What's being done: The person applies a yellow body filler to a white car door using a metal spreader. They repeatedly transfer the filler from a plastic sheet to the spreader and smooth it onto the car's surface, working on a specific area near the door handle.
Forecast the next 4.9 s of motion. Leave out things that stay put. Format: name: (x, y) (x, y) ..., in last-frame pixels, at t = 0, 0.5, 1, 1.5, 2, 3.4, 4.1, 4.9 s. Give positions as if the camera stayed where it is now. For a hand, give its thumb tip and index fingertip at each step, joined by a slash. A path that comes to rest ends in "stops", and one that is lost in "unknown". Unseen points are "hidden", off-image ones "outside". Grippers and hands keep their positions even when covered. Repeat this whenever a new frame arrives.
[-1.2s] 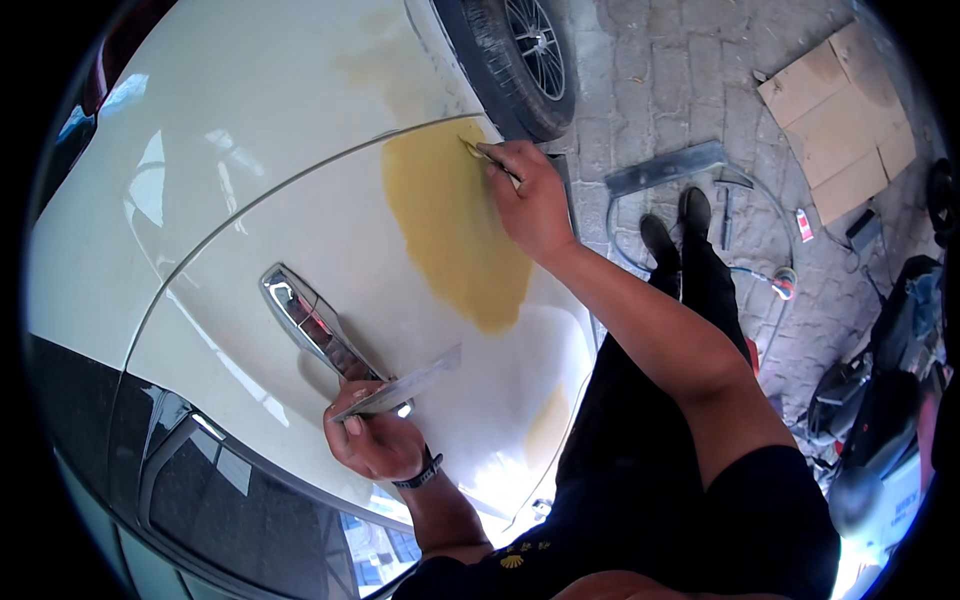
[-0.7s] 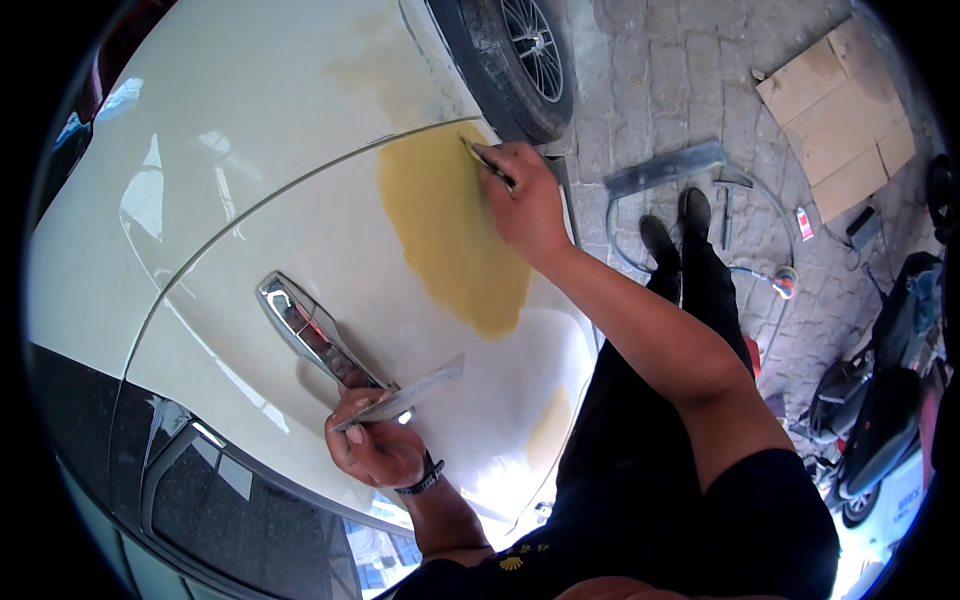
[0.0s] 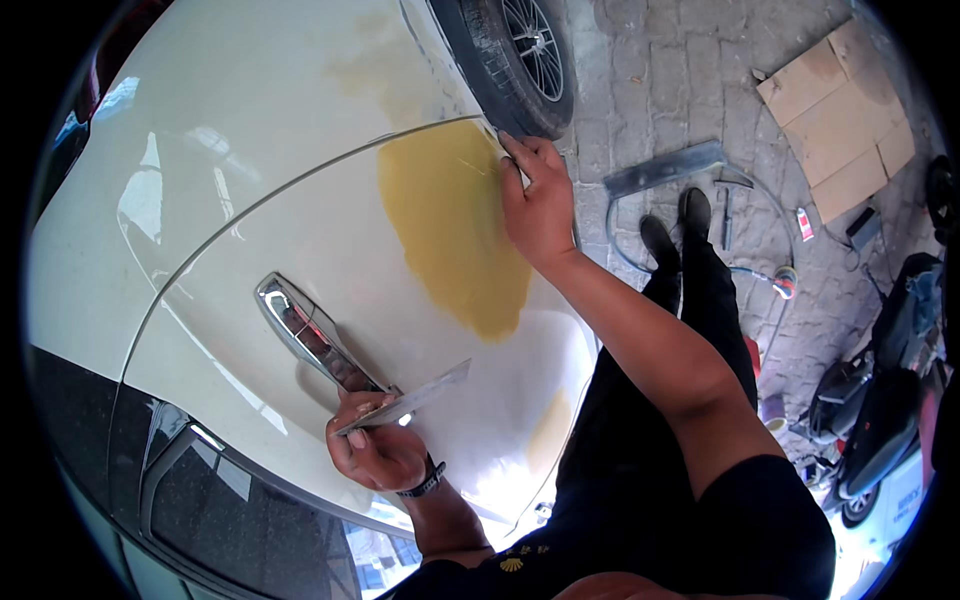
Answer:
small metal filler spreader: (509, 156) (530, 179) (528, 178) (539, 195) (526, 213) (517, 262) (672, 393) (878, 273)
wide metal scraper plate: (406, 399) (405, 400) (403, 399) (400, 397) (396, 392) (396, 390) (612, 386) (867, 325)
left hand: (352, 434)/(367, 409) (351, 436)/(364, 406) (349, 437)/(366, 405) (348, 434)/(363, 405) (343, 432)/(361, 403) (339, 430)/(350, 399) (556, 384)/(568, 370) (796, 417)/(814, 368)
right hand: (510, 168)/(502, 140) (528, 186)/(520, 160) (524, 180)/(515, 154) (532, 207)/(525, 181) (526, 228)/(519, 202) (518, 279)/(510, 251) (689, 403)/(663, 391) (889, 312)/(879, 273)

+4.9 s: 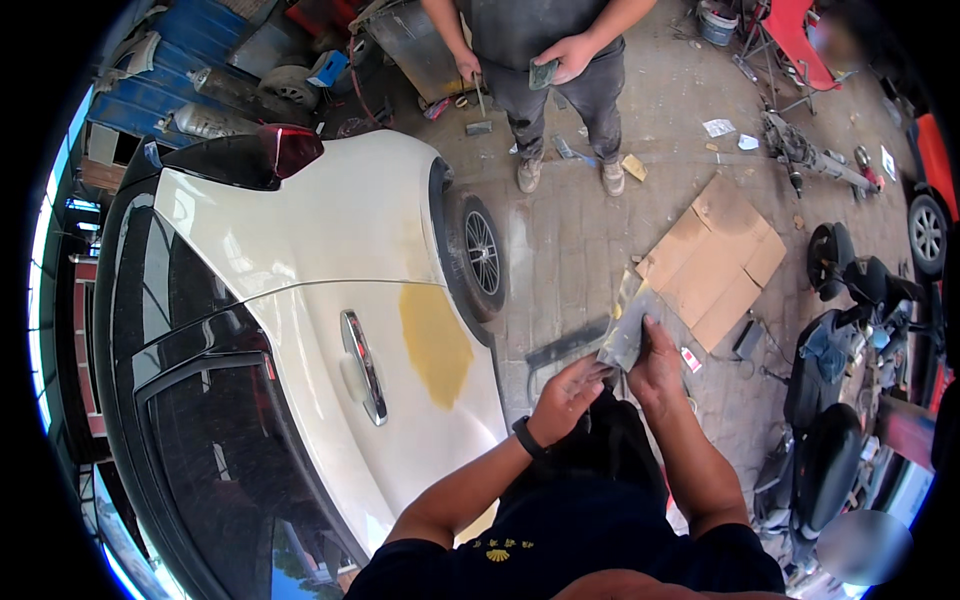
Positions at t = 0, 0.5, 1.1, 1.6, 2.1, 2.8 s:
small metal filler spreader: (630, 307) (659, 280) (666, 278) (664, 275) (645, 212) (635, 134)
wide metal scraper plate: (627, 330) (664, 288) (671, 286) (669, 282) (655, 221) (644, 138)
long pale green plastic strip: hidden hidden hidden (456, 130) (441, 196) (410, 271)
left hand: (596, 383)/(601, 360) (488, 238)/(491, 231) (470, 183)/(462, 182) (446, 160)/(443, 156) (395, 284)/(399, 265) (364, 344)/(363, 332)
right hand: (645, 320)/(637, 310) (675, 292)/(671, 277) (683, 295)/(676, 279) (682, 288)/(674, 272) (673, 228)/(665, 213) (655, 139)/(656, 138)

